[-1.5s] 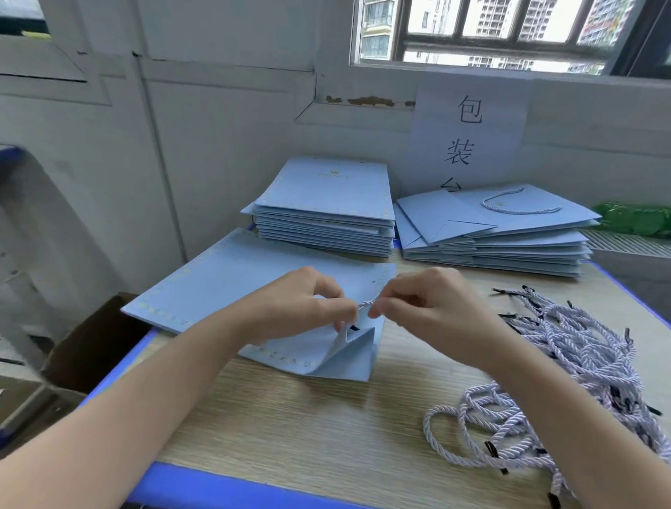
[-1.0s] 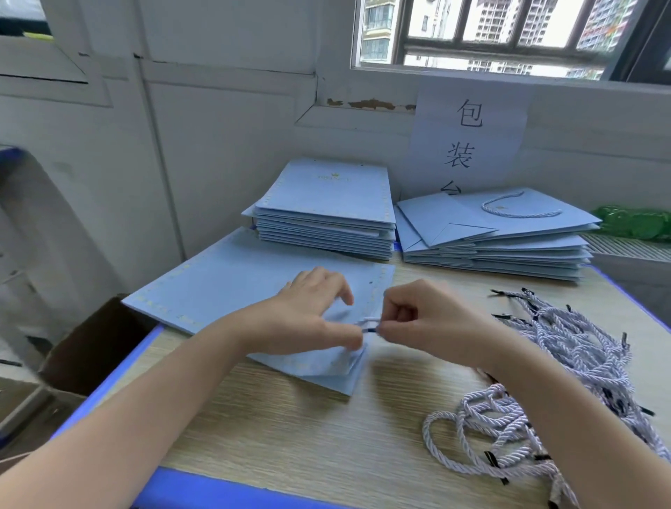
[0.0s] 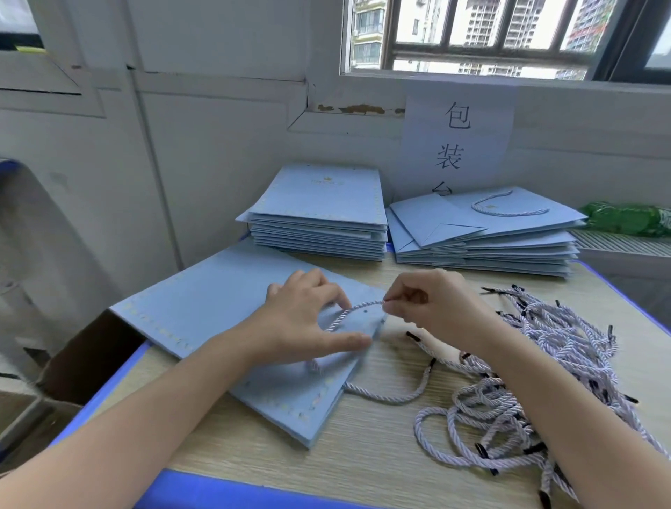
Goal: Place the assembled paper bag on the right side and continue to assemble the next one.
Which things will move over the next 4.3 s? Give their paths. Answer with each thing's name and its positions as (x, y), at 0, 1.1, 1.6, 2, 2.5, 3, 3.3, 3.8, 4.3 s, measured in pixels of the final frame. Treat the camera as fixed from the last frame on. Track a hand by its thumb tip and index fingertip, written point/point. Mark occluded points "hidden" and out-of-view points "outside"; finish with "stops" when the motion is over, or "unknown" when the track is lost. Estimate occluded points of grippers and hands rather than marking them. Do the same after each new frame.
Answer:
light blue paper bag: (252, 320) (256, 318) (259, 309) (333, 313) (325, 259) (282, 279) (273, 314) stops
white rope handle with black tips: (351, 313) (340, 373) (358, 300) (424, 315) (443, 294) (428, 264) (409, 315) stops
white rope handle with black tips: hidden hidden hidden hidden hidden hidden hidden (432, 297) (381, 327)
left hand: (373, 339)/(355, 309) (357, 302)/(312, 324) (363, 317)/(350, 294) (362, 394)/(377, 314) (350, 251)/(327, 253) (360, 287)/(355, 271) (373, 325)/(366, 312) (402, 367)/(360, 324) (403, 372)/(359, 324)
right hand: (381, 304)/(385, 309) (391, 286)/(380, 297) (406, 288)/(423, 301) (462, 283)/(475, 297) (423, 285)/(407, 264) (392, 270)/(402, 296) (434, 288)/(463, 307) (387, 297)/(390, 299) (369, 322)/(358, 333)

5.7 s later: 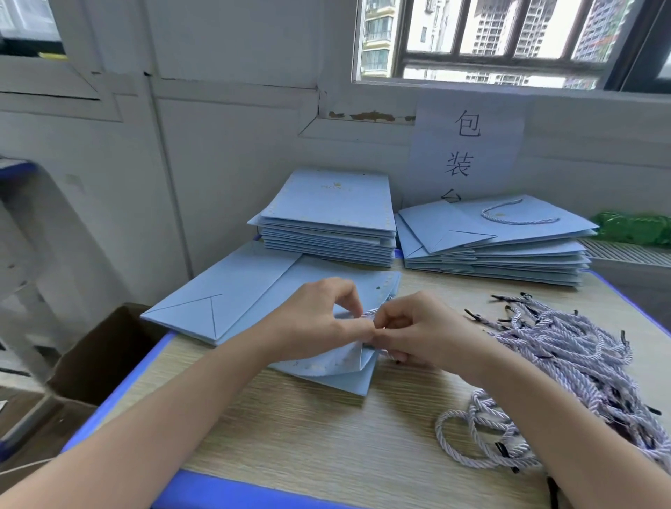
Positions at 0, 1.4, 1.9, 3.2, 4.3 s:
light blue paper bag: (281, 310) (277, 331) (277, 333) (282, 322) (282, 318)
white rope handle with black tips: (372, 315) (376, 313) (369, 321) (367, 350) (373, 302)
left hand: (377, 329)/(366, 322) (403, 366)/(383, 322) (401, 372)/(381, 319) (377, 303)/(362, 312) (372, 308)/(356, 321)
right hand: (356, 338)/(374, 346) (396, 310)/(394, 308) (383, 318)/(376, 317) (385, 297)/(383, 301) (389, 308)/(401, 333)

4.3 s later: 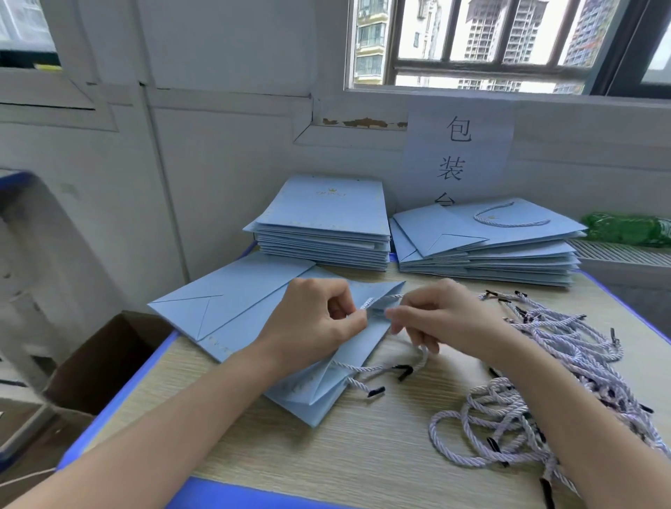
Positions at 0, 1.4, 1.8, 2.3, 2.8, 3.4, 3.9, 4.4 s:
light blue paper bag: (278, 323) (306, 218) (320, 221) (319, 218) (334, 296) (353, 375) (354, 388) (353, 387)
white rope handle with black tips: (362, 385) (434, 82) (407, 181) hidden hidden hidden hidden hidden
white rope handle with black tips: (367, 306) (276, 147) (253, 181) (290, 188) (350, 242) (483, 220) stops
left hand: (366, 312)/(350, 325) (217, 139)/(223, 147) (216, 205)/(214, 206) (267, 148)/(265, 150) (309, 165)/(316, 170) (345, 295)/(338, 263) (347, 269)/(340, 254) (348, 288)/(339, 256)
right hand: (383, 311)/(395, 336) (473, 94)/(484, 105) (435, 221)/(436, 236) (388, 120)/(376, 150) (425, 137)/(412, 151) (358, 297)/(361, 267) (348, 305)/(346, 274) (368, 295)/(371, 266)

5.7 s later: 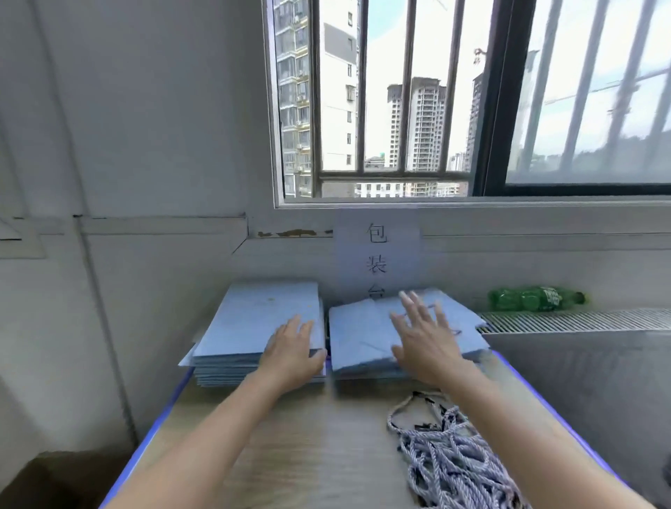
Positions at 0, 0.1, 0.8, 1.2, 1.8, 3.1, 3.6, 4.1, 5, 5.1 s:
light blue paper bag: (262, 318) (265, 318) (270, 366) (246, 438) (236, 468) (203, 471) stops
white rope handle with black tips: hidden hidden hidden hidden (376, 450) (317, 458) (316, 465) (305, 469) (302, 479) (303, 480)
left hand: (324, 345)/(312, 315) (322, 354)/(307, 327) (330, 380)/(314, 343) (317, 428)/(295, 388) (305, 472)/(300, 425) (322, 507)/(304, 424) (327, 503)/(302, 422) (327, 500)/(305, 457) outside/(310, 453) outside/(302, 437)
right hand: (391, 338)/(389, 304) (367, 378)/(362, 342) (361, 333)/(358, 318) (361, 392)/(364, 402) (365, 423)/(347, 425) (307, 461)/(296, 468) (304, 469)/(295, 483) (287, 481)/(281, 483) (281, 494)/(278, 498) (283, 491)/(281, 493)

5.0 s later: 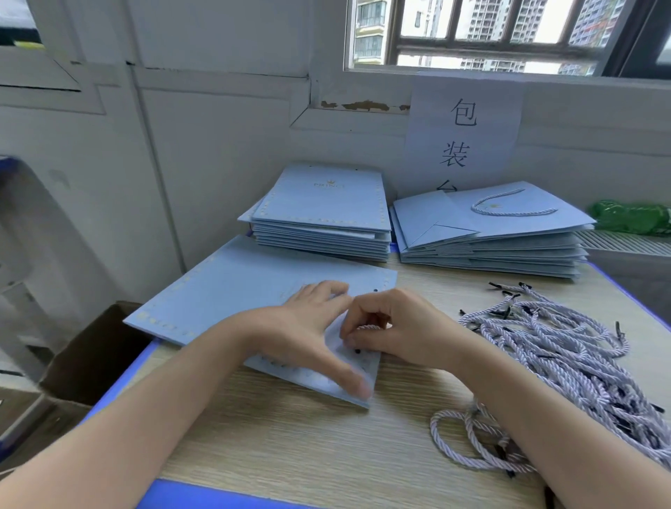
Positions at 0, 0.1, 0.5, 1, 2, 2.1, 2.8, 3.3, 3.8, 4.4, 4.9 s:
white rope handle with black tips: (369, 330) (371, 330) (414, 345) (404, 331) (384, 334) (385, 336) (455, 318) (360, 313) (343, 315) (376, 308) (357, 305)
left hand: (368, 398)/(374, 314) (339, 415)/(367, 298) (371, 368)/(378, 298) (361, 374)/(370, 300) (367, 320)/(335, 315) (369, 323)/(333, 321) (356, 364)/(355, 319) (323, 337)/(305, 333) (324, 338)/(314, 332) (362, 307)/(339, 303) (379, 326)/(349, 281)
right hand: (344, 341)/(343, 340) (347, 339)/(348, 336) (357, 322)/(365, 321) (390, 304)/(369, 304) (375, 325)/(387, 340) (379, 331)/(391, 345) (329, 338)/(328, 330) (372, 299)/(365, 307) (309, 339)/(329, 371) (426, 286)/(432, 301) (394, 305)/(386, 299)

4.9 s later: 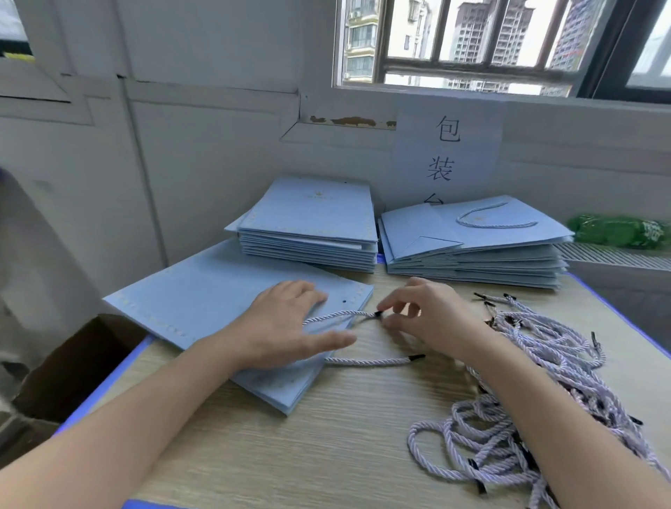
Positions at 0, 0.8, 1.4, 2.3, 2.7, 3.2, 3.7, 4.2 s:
light blue paper bag: (246, 310) (252, 336) (252, 342) (252, 337) (252, 323) (270, 321) (277, 286) (298, 236)
white rope handle with black tips: (344, 316) (357, 342) (349, 314) (339, 319) (333, 358) (373, 312) (377, 286) (437, 293)
left hand: (364, 336)/(336, 292) (372, 372)/(357, 314) (370, 375)/(349, 327) (362, 337)/(337, 335) (343, 305)/(293, 318) (369, 344)/(361, 310) (369, 319)/(331, 297) (344, 282)/(341, 266)
right hand: (380, 316)/(373, 309) (388, 330)/(394, 329) (358, 317)/(361, 317) (361, 313)/(354, 322) (383, 286)/(386, 302) (427, 278)/(430, 297) (412, 304)/(374, 287) (422, 237)/(428, 266)

